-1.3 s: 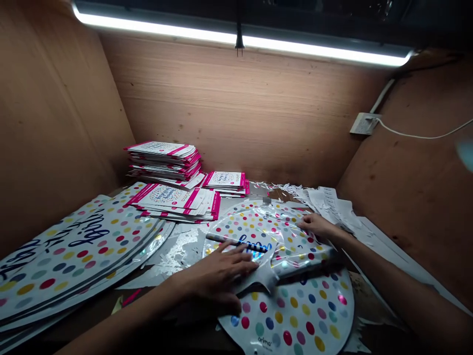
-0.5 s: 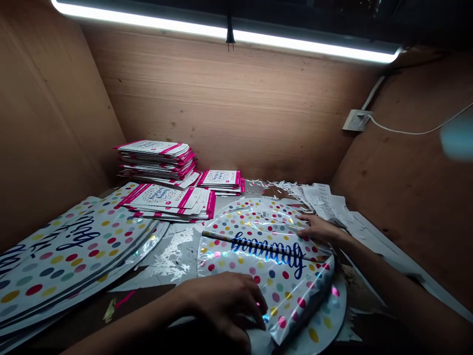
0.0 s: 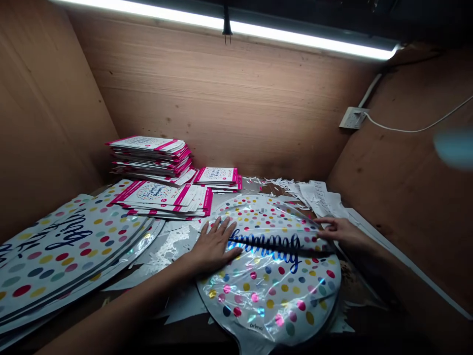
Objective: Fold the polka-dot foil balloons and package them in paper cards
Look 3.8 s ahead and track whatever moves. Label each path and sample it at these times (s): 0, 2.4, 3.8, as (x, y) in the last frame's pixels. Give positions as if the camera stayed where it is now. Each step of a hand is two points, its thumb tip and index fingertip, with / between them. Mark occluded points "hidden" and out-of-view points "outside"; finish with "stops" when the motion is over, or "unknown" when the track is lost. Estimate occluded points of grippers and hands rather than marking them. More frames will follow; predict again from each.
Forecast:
polka-dot foil balloon: (270, 271) (226, 244) (266, 264)
left hand: (242, 251)/(236, 225) (231, 243)/(242, 239) (257, 214)/(263, 210)
right hand: (315, 236)/(310, 225) (289, 240)/(306, 206) unknown

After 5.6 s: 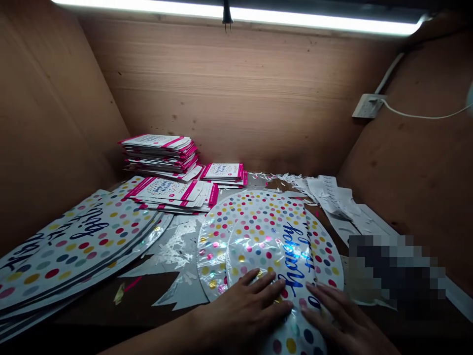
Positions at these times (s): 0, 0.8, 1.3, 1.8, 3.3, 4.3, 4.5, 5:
polka-dot foil balloon: (277, 268) (274, 215) (277, 233) (273, 234) (288, 242) (277, 246) (277, 237) (273, 231)
left hand: outside/(296, 306) (249, 207)/(258, 207) (258, 236)/(259, 208) (276, 271)/(274, 239) (268, 292)/(277, 279) (276, 232)/(274, 212) (268, 237)/(274, 225) (257, 227)/(259, 209)
right hand: (325, 348)/(308, 319) (301, 231)/(305, 242) (300, 223)/(303, 233) (292, 214)/(296, 216) (306, 279)/(297, 279) (302, 271)/(287, 266) (302, 241)/(298, 247) (294, 224)/(295, 225)

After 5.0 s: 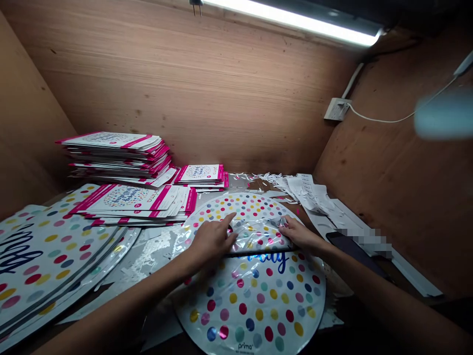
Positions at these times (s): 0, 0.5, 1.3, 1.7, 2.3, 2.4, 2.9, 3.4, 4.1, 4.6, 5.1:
polka-dot foil balloon: (257, 237) (260, 244) (249, 268) (244, 232) (241, 236) (243, 236) (241, 229) (234, 236) (251, 218) (239, 235) (251, 220)
pink and white paper card sleeve: (111, 140) (111, 140) (111, 140) (111, 140) (111, 140) (111, 140) (111, 140) (111, 140) (113, 143) (190, 172) (229, 207)
left hand: (240, 235)/(241, 215) (268, 258)/(259, 238) (251, 245)/(249, 225) (235, 251)/(244, 231) (233, 246)/(233, 233) (234, 246)/(241, 228) (232, 243)/(236, 234) (228, 221)/(228, 230) (131, 154)/(135, 142) (182, 152)/(190, 149) (249, 199)/(255, 201)
right hand: (277, 227)/(278, 228) (281, 242)/(266, 234) (268, 272)/(252, 270) (255, 230)/(259, 241) (251, 231)/(262, 238) (250, 230)/(261, 237) (253, 217)/(250, 206) (245, 222)/(245, 234) (252, 221)/(251, 224) (247, 238)/(243, 243) (259, 231)/(264, 232)

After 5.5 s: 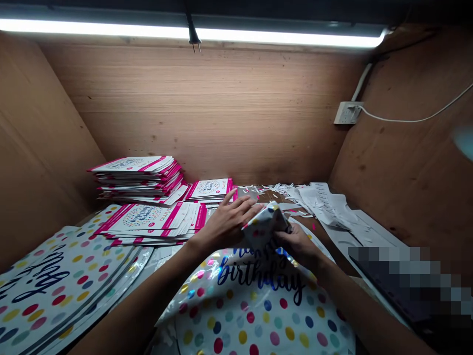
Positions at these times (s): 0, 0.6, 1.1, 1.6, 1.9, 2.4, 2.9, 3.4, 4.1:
polka-dot foil balloon: (266, 226) (288, 211) (287, 228) (290, 233) (290, 233) (286, 231) hidden hidden hidden
pink and white paper card sleeve: (240, 219) (236, 213) (242, 212) (248, 219) (250, 222) (252, 224) (257, 228) (257, 244) (277, 266)
left hand: (253, 226)/(263, 208) (242, 236)/(252, 196) (246, 231)/(260, 200) (253, 232)/(273, 212) (255, 237)/(277, 217) (258, 242)/(275, 212) (265, 243)/(280, 215) (269, 228)/(266, 219) (272, 233)/(264, 244)
right hand: (273, 235)/(273, 236) (294, 217)/(291, 215) (291, 237)/(296, 242) (296, 241)/(296, 241) (290, 234)/(289, 232) (280, 223)/(279, 228) (278, 233)/(271, 230) (281, 223)/(290, 195) (276, 227)/(271, 225)

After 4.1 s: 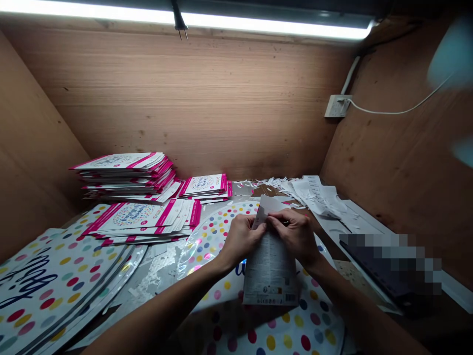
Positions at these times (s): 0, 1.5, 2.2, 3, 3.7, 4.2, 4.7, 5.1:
pink and white paper card sleeve: (271, 254) (269, 240) (259, 274) (246, 277) (240, 294) (247, 297) (241, 275) (243, 272)
left hand: (267, 224)/(259, 236) (261, 222)/(264, 223) (249, 243)/(257, 215) (252, 271)/(240, 224) (251, 268)/(257, 243) (250, 275)/(263, 255) (247, 249)/(251, 241) (253, 249)/(253, 241)
right hand: (270, 218)/(266, 217) (299, 201)/(297, 203) (268, 231)/(265, 224) (260, 259)/(259, 239) (273, 257)/(264, 249) (285, 247)/(281, 244) (390, 253)/(377, 235) (393, 258)/(381, 238)

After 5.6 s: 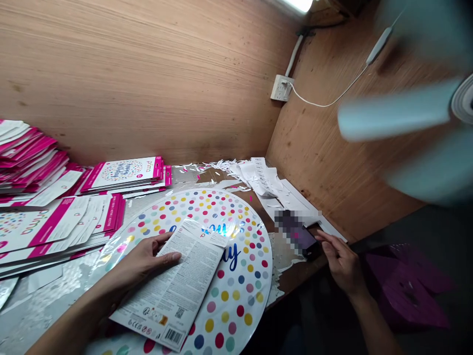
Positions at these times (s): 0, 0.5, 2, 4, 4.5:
polka-dot foil balloon: (200, 256) (200, 256) (200, 256) (200, 256) (192, 263)
pink and white paper card sleeve: (174, 284) (173, 252) (172, 240) outside outside
black smartphone: (299, 235) (289, 230) (323, 229) (283, 243) (283, 243)
left hand: (184, 258)/(190, 239) (169, 233)/(158, 207) (205, 246)/(212, 220) (149, 239)/(160, 227) (122, 340)/(156, 319)
right hand: (324, 245)/(318, 232) (288, 242)/(305, 216) (315, 239)/(352, 224) unknown

